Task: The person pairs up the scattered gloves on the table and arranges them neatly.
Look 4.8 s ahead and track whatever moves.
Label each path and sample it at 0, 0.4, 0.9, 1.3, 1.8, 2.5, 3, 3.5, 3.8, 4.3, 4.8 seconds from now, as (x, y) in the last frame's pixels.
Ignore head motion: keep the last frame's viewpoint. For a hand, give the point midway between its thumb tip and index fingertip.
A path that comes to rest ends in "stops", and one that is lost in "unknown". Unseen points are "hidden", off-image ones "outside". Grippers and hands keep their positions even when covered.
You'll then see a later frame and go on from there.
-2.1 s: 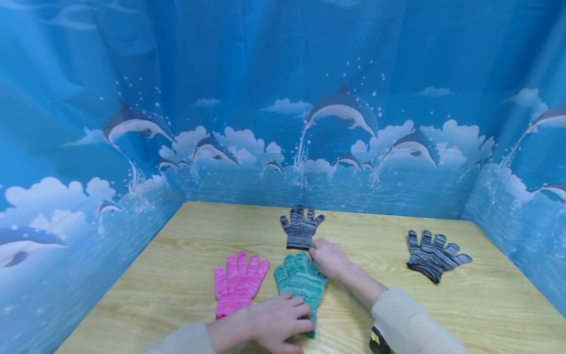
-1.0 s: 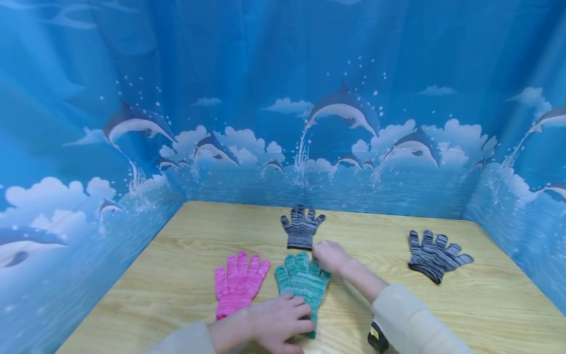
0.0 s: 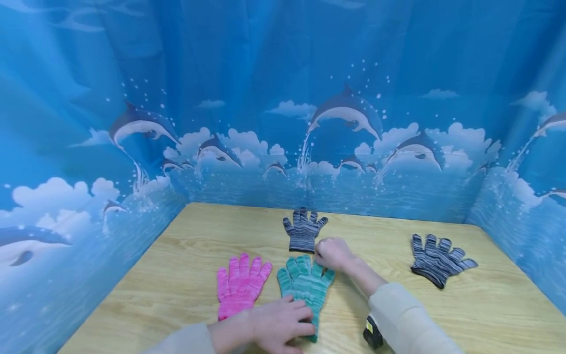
left hand: (307, 346) (307, 347) (307, 347) (307, 347) (307, 347) (307, 348) (308, 348) (307, 348) (310, 343) (288, 261) (290, 264)
right hand: (320, 257) (319, 258) (316, 263) (314, 261) (312, 262) (307, 259) (300, 260) (305, 257) (305, 257) (308, 269) (304, 280)

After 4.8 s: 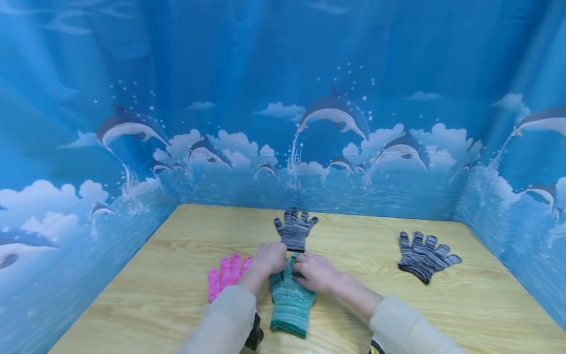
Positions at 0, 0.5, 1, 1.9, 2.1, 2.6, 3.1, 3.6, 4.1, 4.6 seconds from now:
left hand: (281, 263) (282, 260) (284, 257) (286, 278) (285, 278) (291, 278) (290, 282) stops
right hand: (294, 278) (294, 278) (294, 278) (297, 279) (297, 279) (301, 260) (293, 257) (299, 261) (302, 256) (301, 254)

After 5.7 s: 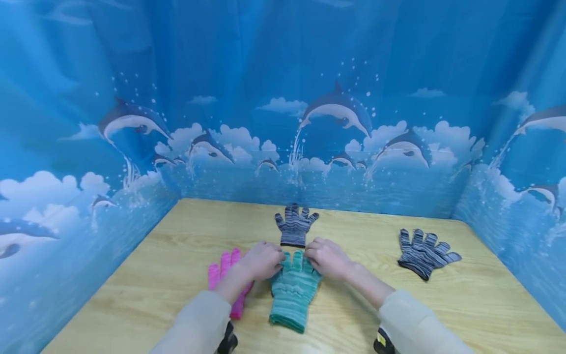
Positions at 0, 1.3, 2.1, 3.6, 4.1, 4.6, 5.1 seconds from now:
left hand: (282, 267) (274, 264) (279, 281) (276, 280) (290, 275) (299, 288) (297, 288)
right hand: (305, 258) (293, 286) (293, 286) (295, 324) (302, 266) (298, 258) (294, 259)

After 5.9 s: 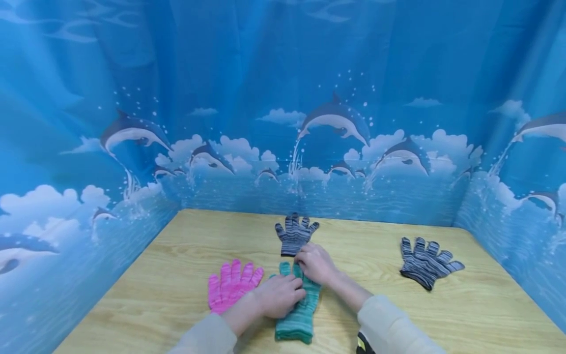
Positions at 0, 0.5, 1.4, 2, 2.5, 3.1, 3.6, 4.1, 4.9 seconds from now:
left hand: (297, 300) (297, 301) (296, 301) (296, 295) (277, 265) (284, 265) (281, 263) (286, 264) (293, 292)
right hand: (296, 262) (298, 262) (301, 263) (301, 262) (297, 271) stops

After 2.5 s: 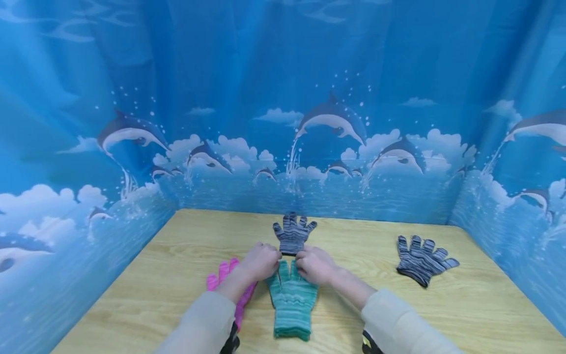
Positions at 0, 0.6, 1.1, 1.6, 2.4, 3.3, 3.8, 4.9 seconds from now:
left hand: (276, 264) (283, 264) (280, 261) (284, 263) (292, 291) stops
right hand: (295, 270) (296, 271) (297, 272) (297, 271) (298, 270) (298, 270) (303, 269) (372, 251)

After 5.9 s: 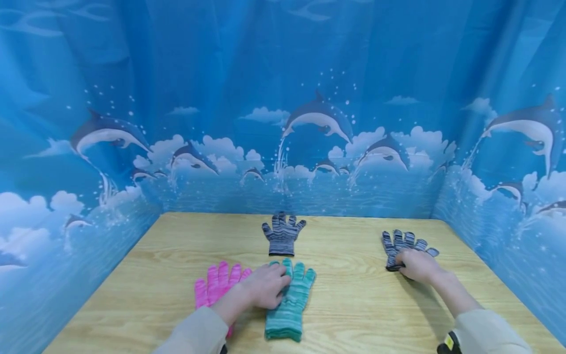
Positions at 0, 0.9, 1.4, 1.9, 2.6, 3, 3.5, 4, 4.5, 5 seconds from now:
grey and black striped glove: (408, 254) (393, 250) (385, 249) (373, 256) (380, 252) (371, 276) (367, 287) (369, 300) stops
left hand: (282, 293) (283, 293) (283, 293) (284, 293) (284, 292) (285, 291) (286, 270) (279, 251) stops
right hand: (398, 270) (392, 255) (388, 245) (381, 257) (389, 248) (383, 276) (377, 294) (376, 323) (371, 329) (373, 332)

